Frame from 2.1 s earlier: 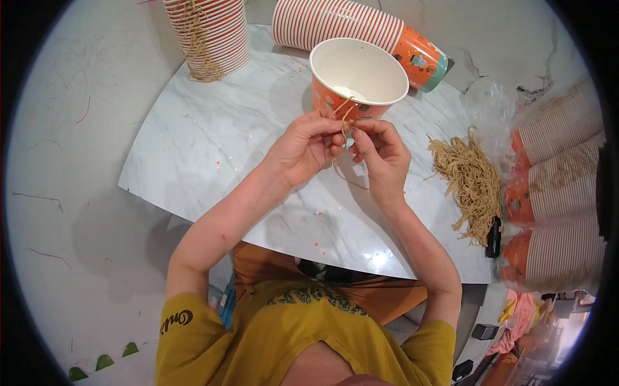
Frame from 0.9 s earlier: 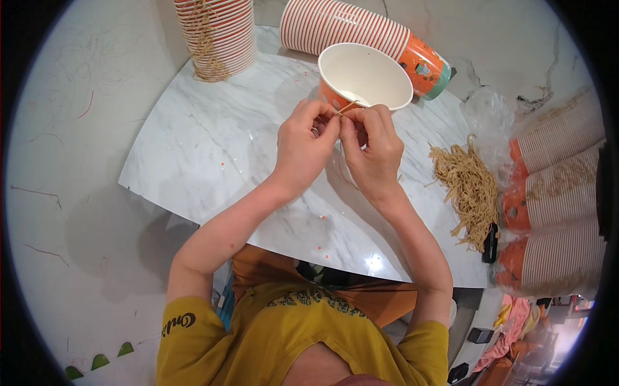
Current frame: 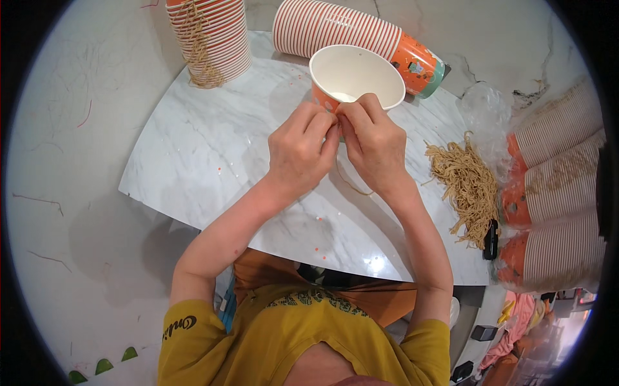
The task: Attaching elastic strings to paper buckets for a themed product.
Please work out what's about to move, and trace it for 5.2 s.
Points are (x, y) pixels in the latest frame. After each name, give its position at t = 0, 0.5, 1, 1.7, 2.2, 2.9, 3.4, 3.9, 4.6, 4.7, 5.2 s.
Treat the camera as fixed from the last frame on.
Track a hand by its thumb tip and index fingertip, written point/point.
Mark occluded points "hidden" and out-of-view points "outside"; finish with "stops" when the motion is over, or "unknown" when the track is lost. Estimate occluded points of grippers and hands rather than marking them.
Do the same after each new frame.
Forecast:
orange paper bucket with white interior: (356, 80) (356, 80) (356, 80) (358, 90) stops
tan elastic string: (339, 162) (336, 150) (338, 132) (347, 134) (348, 135) (355, 134) (355, 136) (354, 142) (355, 141) (353, 148) (352, 155)
left hand: (332, 128)/(332, 123) (331, 125)/(328, 119) (335, 126)/(331, 121) (341, 130)/(340, 123) (338, 130)/(338, 121) (347, 140)/(351, 131) (348, 139)/(350, 131) (344, 137)/(344, 132) (354, 138)/(355, 141) (354, 137)/(354, 139) (351, 133)/(351, 134)
right hand: (346, 118)/(344, 113) (351, 131)/(346, 121) (356, 134)/(359, 126) (354, 135)/(361, 123) (350, 142)/(353, 139) (355, 141)/(355, 137) (356, 142)/(359, 140) (358, 147)/(360, 144) (353, 153)/(350, 155) (354, 153)/(349, 154) (360, 160)/(352, 159)

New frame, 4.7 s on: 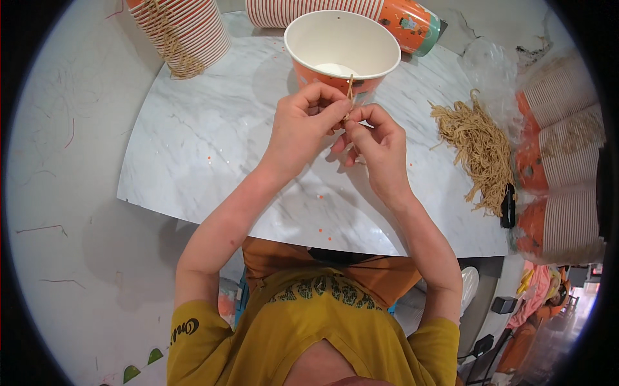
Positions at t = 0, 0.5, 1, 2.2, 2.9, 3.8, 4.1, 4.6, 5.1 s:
orange paper bucket with white interior: (341, 56) (341, 56) (341, 56) (341, 56) (358, 66) stops
tan elastic string: (347, 115) (348, 122) (346, 115) (338, 118) (335, 124) (327, 136) (328, 137) (329, 137) (323, 147)
left hand: (346, 103)/(347, 105) (342, 98)/(343, 100) (340, 97)/(340, 100) (332, 90)/(332, 94) (331, 92)/(330, 96) (329, 128)/(325, 132) (328, 127)/(331, 128) (329, 131)/(328, 131) (336, 118)/(333, 119)
right hand: (349, 120)/(345, 122) (357, 127)/(348, 127) (341, 125)/(345, 123) (336, 132)/(342, 135) (334, 139)/(340, 141) (324, 152)/(314, 156) (325, 155)/(314, 160) (325, 155)/(314, 160) (321, 173)/(316, 167)

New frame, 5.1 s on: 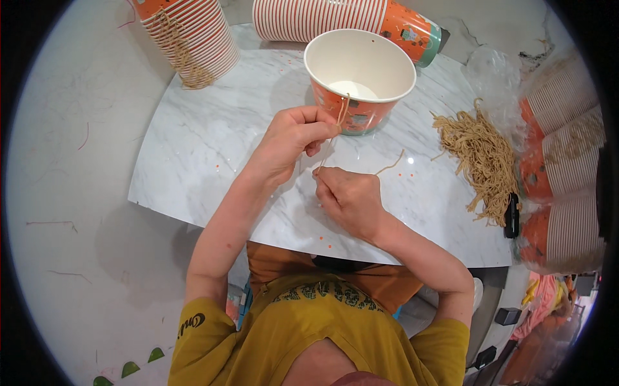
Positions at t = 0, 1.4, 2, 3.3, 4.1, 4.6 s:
orange paper bucket with white interior: (359, 80) (373, 78) (374, 76) (371, 70) (361, 78) (366, 87)
tan elastic string: (324, 158) (322, 161) (316, 164) (401, 100) (381, 91) (398, 91)
left hand: (336, 130)/(334, 132) (343, 93)/(336, 97) (343, 95)/(337, 99) (380, 121)/(381, 96) (377, 137)/(383, 121) (325, 106)/(333, 97)
right hand: (323, 183)/(318, 178) (327, 196)/(330, 194) (322, 193)/(324, 190) (413, 113)/(414, 100) (405, 108)/(403, 106) (408, 106)/(405, 107)

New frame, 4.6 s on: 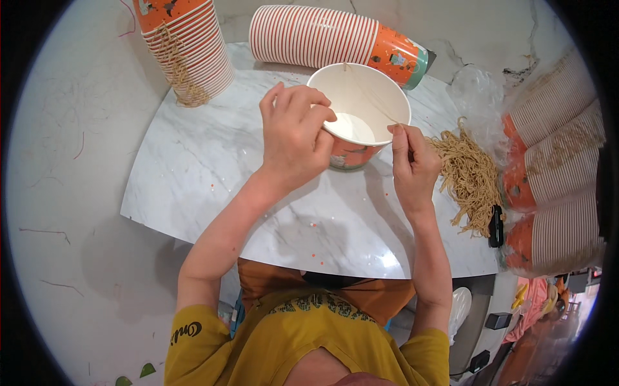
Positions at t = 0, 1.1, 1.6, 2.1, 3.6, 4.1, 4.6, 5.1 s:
orange paper bucket with white interior: (358, 113) (344, 99) stops
tan elastic string: (387, 116) (400, 122) (424, 111) (399, 107) (393, 113) stops
left hand: (318, 130)/(327, 122) (380, 182)/(377, 176) (368, 167)/(369, 175) (360, 162)/(359, 165) (351, 149)/(352, 148) (353, 152)/(355, 148) (348, 150)/(352, 148) (341, 151)/(347, 151)
right hand: (396, 130)/(393, 130) (415, 132)/(393, 141) (439, 120)/(419, 116) (421, 124)/(425, 114) (362, 157)/(362, 146) (359, 163)/(363, 137) (361, 156)/(361, 150) (364, 154)/(368, 151)

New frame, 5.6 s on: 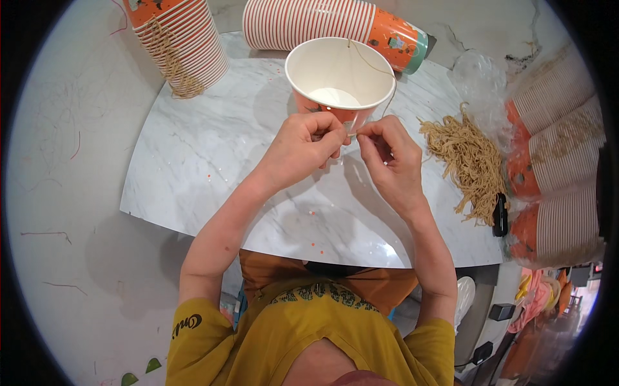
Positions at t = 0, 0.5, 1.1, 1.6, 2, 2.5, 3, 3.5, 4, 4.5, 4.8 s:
orange paper bucket with white interior: (339, 83) (339, 83) (340, 88) (338, 87) (336, 89) (339, 90) (331, 94) (323, 98) (315, 86) (322, 86) (359, 87)
tan elastic string: (394, 92) (392, 90) (391, 85) (389, 76) (387, 76) (389, 76) (375, 66) (367, 65) (371, 80) (361, 98) (355, 122)
left hand: (342, 132)/(344, 145) (338, 139)/(334, 143) (318, 113)/(330, 104) (344, 126)/(352, 117) (347, 129)/(356, 118) (355, 127)/(356, 119) (355, 115)/(357, 117) (347, 124)/(343, 129) (335, 113)/(329, 108) (315, 133)/(313, 130) (325, 127)/(324, 123)
right hand: (362, 142)/(366, 136) (351, 146)/(354, 139) (353, 140)/(356, 140) (360, 131)/(363, 133) (360, 130)/(361, 131) (361, 129)/(362, 131) (361, 130)/(361, 133) (358, 130)/(358, 134) (360, 136)/(364, 129) (351, 147)/(352, 141) (362, 138)/(364, 132)

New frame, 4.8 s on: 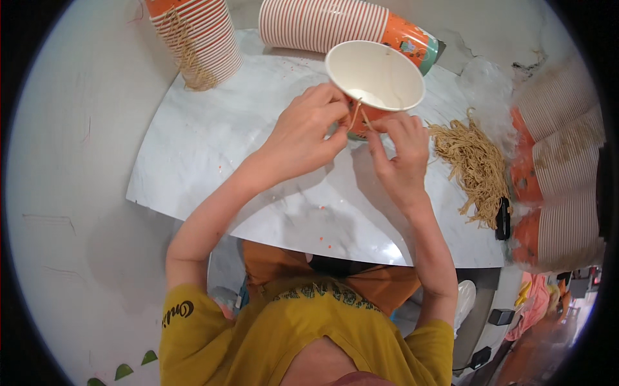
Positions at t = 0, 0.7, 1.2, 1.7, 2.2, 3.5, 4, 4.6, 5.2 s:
tan elastic string: (368, 121) (411, 103) (412, 105) (406, 108) (407, 107) (388, 111) (387, 112) (387, 115) (383, 108)
left hand: (339, 124)/(337, 120) (353, 142)/(353, 141) (359, 127)/(358, 122) (362, 122)/(362, 126) (353, 128)/(353, 127) (352, 126)/(356, 127) (353, 131)/(356, 133) (356, 124)/(355, 129) (348, 125)/(348, 124)
right hand: (373, 137)/(376, 131) (362, 138)/(368, 135) (362, 140)/(369, 136) (363, 141)/(366, 138) (374, 140)/(376, 133) (365, 141)/(367, 128) (366, 143)/(369, 136) (364, 143)/(365, 138) (358, 136)/(362, 129)

